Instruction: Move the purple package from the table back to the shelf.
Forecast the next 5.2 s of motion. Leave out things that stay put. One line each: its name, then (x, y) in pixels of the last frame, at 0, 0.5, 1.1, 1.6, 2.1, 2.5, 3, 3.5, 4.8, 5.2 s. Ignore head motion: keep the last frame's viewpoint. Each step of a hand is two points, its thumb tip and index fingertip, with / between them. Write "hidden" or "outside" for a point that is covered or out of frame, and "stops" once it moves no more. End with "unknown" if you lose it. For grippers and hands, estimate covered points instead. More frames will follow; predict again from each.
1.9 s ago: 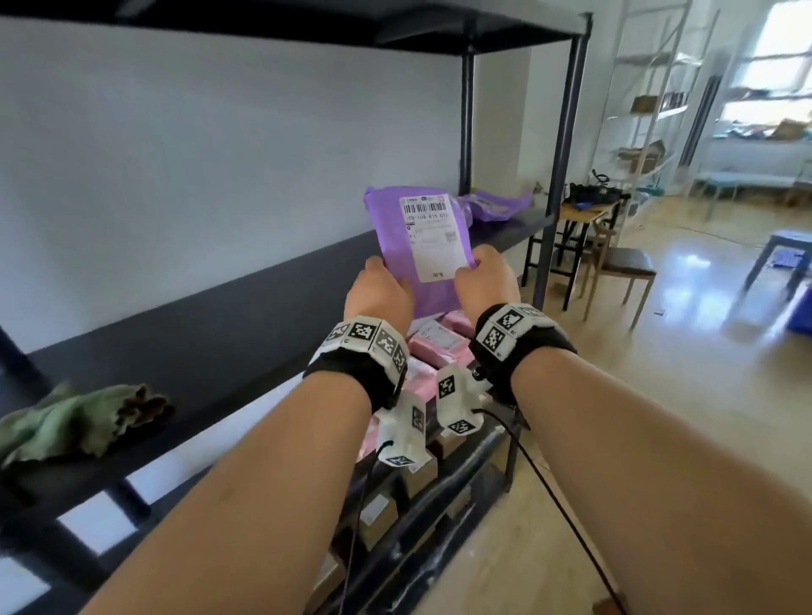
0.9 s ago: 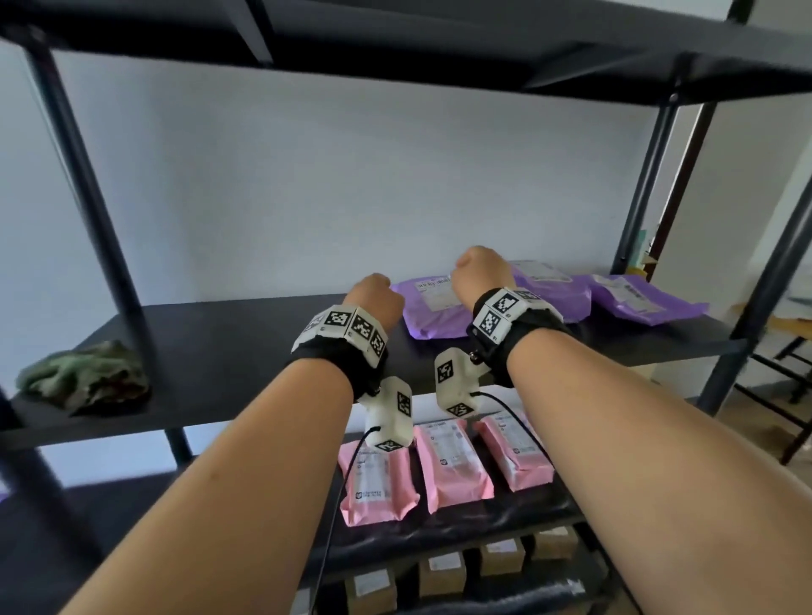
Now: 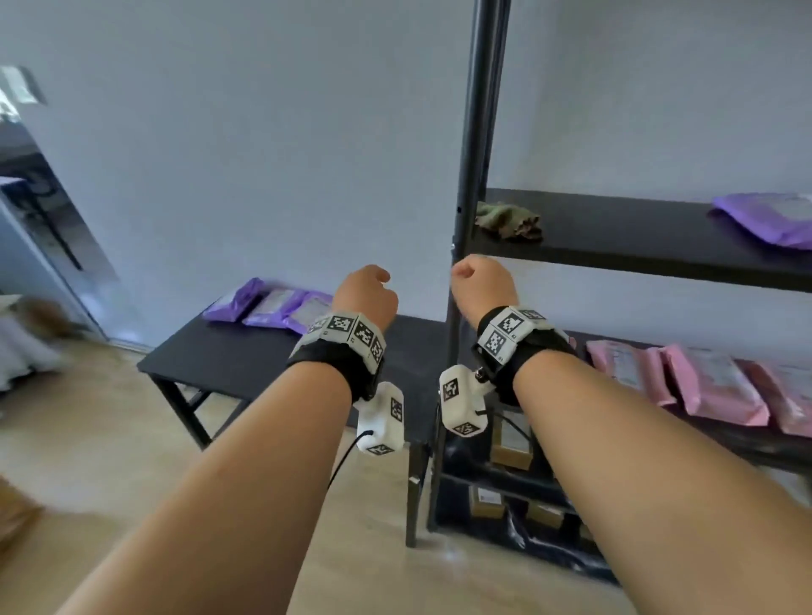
purple package with white label: (311, 311) (311, 311) (311, 311) (316, 309) (325, 318) (331, 319) (332, 333) (373, 324) (672, 189) (661, 221)
left hand: (379, 290)/(386, 271) (279, 344)/(285, 331) (284, 328)/(287, 323) (291, 309)/(294, 312) (302, 311)/(302, 318) (305, 314)/(306, 322) (296, 339)/(305, 346) (316, 334)/(322, 345) (670, 196)/(666, 166) (658, 195)/(652, 176)
right hand: (463, 271)/(452, 272) (344, 330)/(339, 326) (330, 322)/(331, 323) (323, 322)/(328, 329) (332, 329)/(332, 329) (341, 326)/(342, 325) (349, 341)/(351, 342) (377, 349)/(383, 345) (754, 200)/(750, 203) (720, 208)/(735, 187)

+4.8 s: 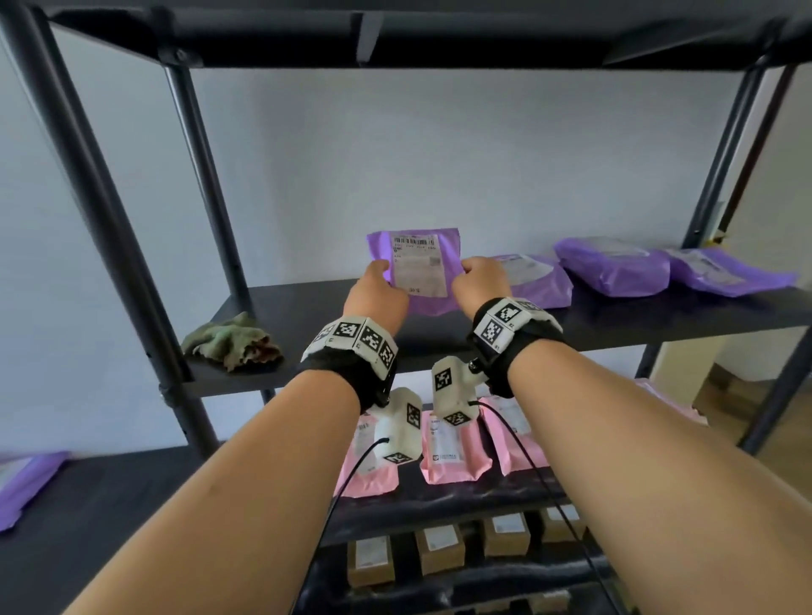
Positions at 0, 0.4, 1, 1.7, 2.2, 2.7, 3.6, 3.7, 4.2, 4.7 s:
purple package with white label: (417, 268) (425, 294) (445, 290) stops
purple package with yellow-marked label: (25, 484) (25, 484) (25, 484) (25, 484) (25, 484) (25, 484) (8, 496) (9, 499) (36, 513) (109, 566)
left hand: (392, 290)/(386, 258) (388, 287)/(384, 265) (273, 308)/(286, 288) outside outside outside outside outside outside (17, 598)/(23, 580)
right hand: (467, 280)/(461, 287) (448, 288)/(458, 264) (344, 304)/(336, 293) (7, 475)/(19, 454) outside outside outside/(0, 512) outside/(1, 514) (23, 532)/(38, 529) (84, 608)/(120, 599)

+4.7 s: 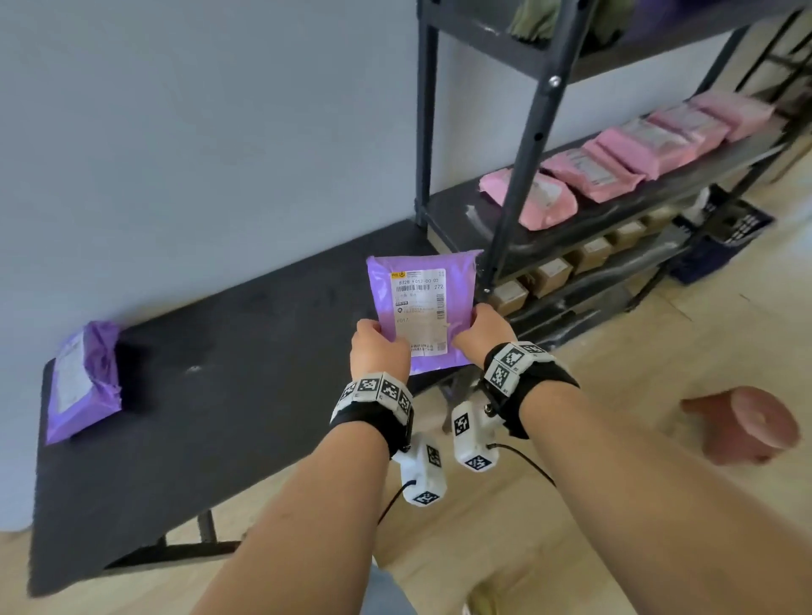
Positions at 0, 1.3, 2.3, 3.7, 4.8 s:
purple package with yellow-marked label: (422, 311) outside outside outside outside
left hand: (393, 340)/(384, 329) outside outside outside (153, 407)/(143, 385)
right hand: (454, 327)/(465, 319) outside outside outside (231, 332)/(219, 326)

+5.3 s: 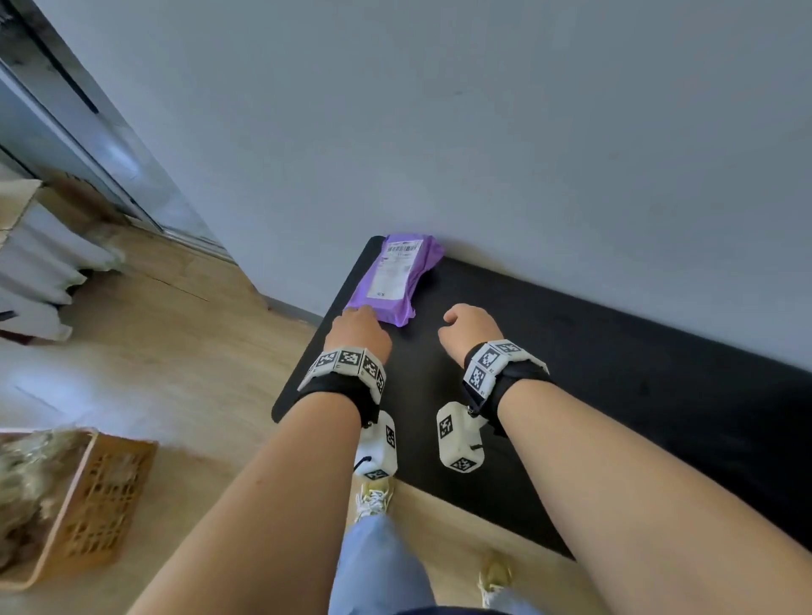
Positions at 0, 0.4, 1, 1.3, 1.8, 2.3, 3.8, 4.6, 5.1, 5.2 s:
narrow purple package with white label: (396, 276) (399, 274) (455, 295) (560, 366) outside hidden outside outside outside outside
left hand: (369, 332)/(368, 319) (357, 295)/(362, 290) (418, 318)/(419, 315) (514, 389)/(518, 373) outside outside unknown
right hand: (449, 331)/(444, 319) (402, 289)/(411, 297) (470, 324)/(468, 324) (579, 424)/(580, 416) outside unknown

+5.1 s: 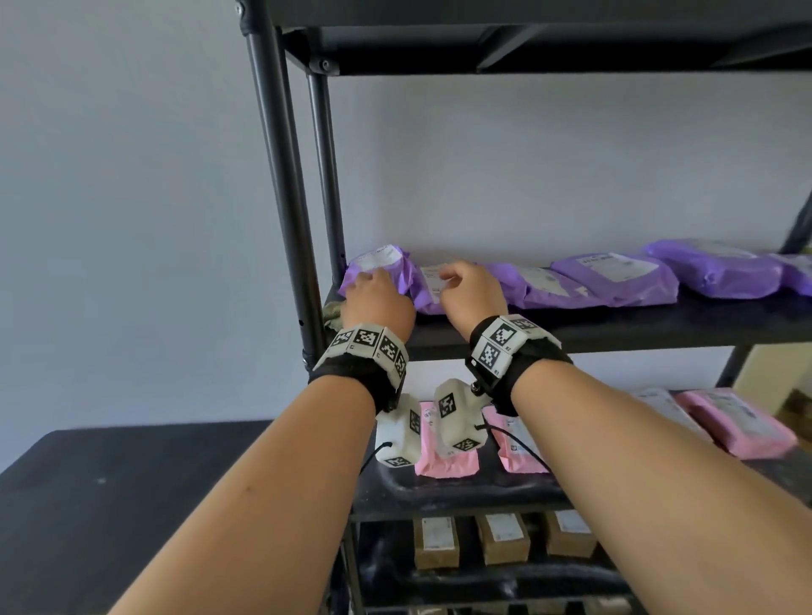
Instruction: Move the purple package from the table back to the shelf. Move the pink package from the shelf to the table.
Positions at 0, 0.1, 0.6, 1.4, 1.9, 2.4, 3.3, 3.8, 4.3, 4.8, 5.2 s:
pink package with white label: (444, 450) (444, 450) (444, 450) (444, 450) (443, 438) (428, 465) (260, 546) (266, 482) (289, 442) stops
left hand: (392, 297)/(384, 281) (396, 302)/(390, 288) (404, 417)/(410, 389) (425, 465)/(419, 456) (434, 452)/(425, 466) (424, 508)/(403, 503) (218, 602)/outside (234, 510)/(229, 517) (257, 461)/(259, 465) (244, 482)/(245, 480) (279, 563)/(280, 550)
right hand: (454, 284)/(443, 269) (460, 290)/(450, 275) (476, 418)/(471, 402) (478, 451)/(476, 446) (475, 444)/(473, 443) (460, 484)/(459, 486) (291, 555)/(291, 562) (290, 489)/(281, 497) (300, 448)/(301, 453) (287, 483)/(298, 476) (330, 569)/(343, 552)

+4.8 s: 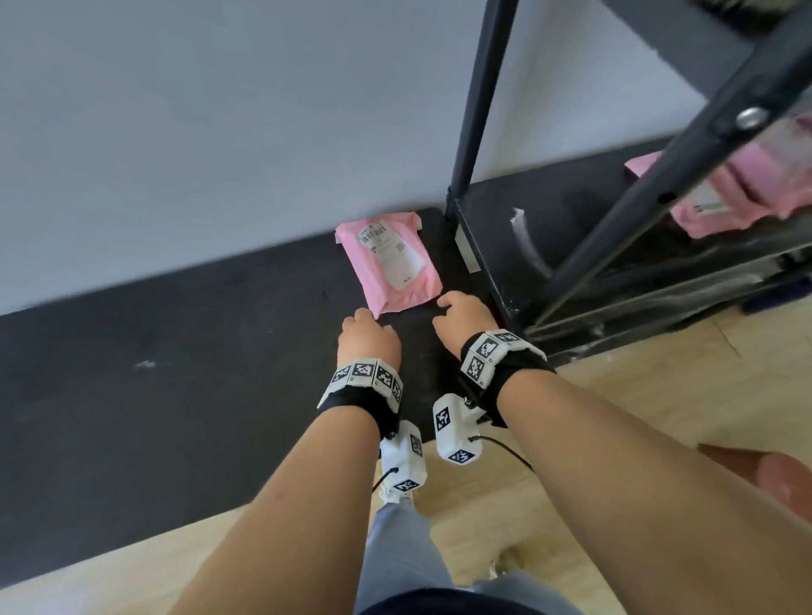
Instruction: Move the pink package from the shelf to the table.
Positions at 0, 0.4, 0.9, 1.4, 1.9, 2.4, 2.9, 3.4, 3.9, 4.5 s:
pink package with yellow-marked label: (704, 200) (704, 200) (704, 200) (704, 200) (704, 183) (716, 188) (682, 323) (545, 465) (381, 374) (293, 273)
left hand: (380, 326)/(371, 321) (513, 408)/(491, 391) (690, 370)/(662, 353) (724, 242)/(701, 234) (707, 218)/(692, 225) (705, 228)/(705, 231) (668, 383)/(667, 382) (526, 531)/(520, 525) (360, 425)/(374, 423) (275, 310)/(285, 316)
right hand: (443, 315)/(441, 301) (577, 399)/(568, 374) (761, 378)/(745, 357) outside/(797, 244) (755, 197)/(752, 195) (761, 203)/(763, 210) (704, 339)/(696, 350) (566, 458)/(568, 469) (405, 360)/(406, 365) (343, 279)/(347, 284)

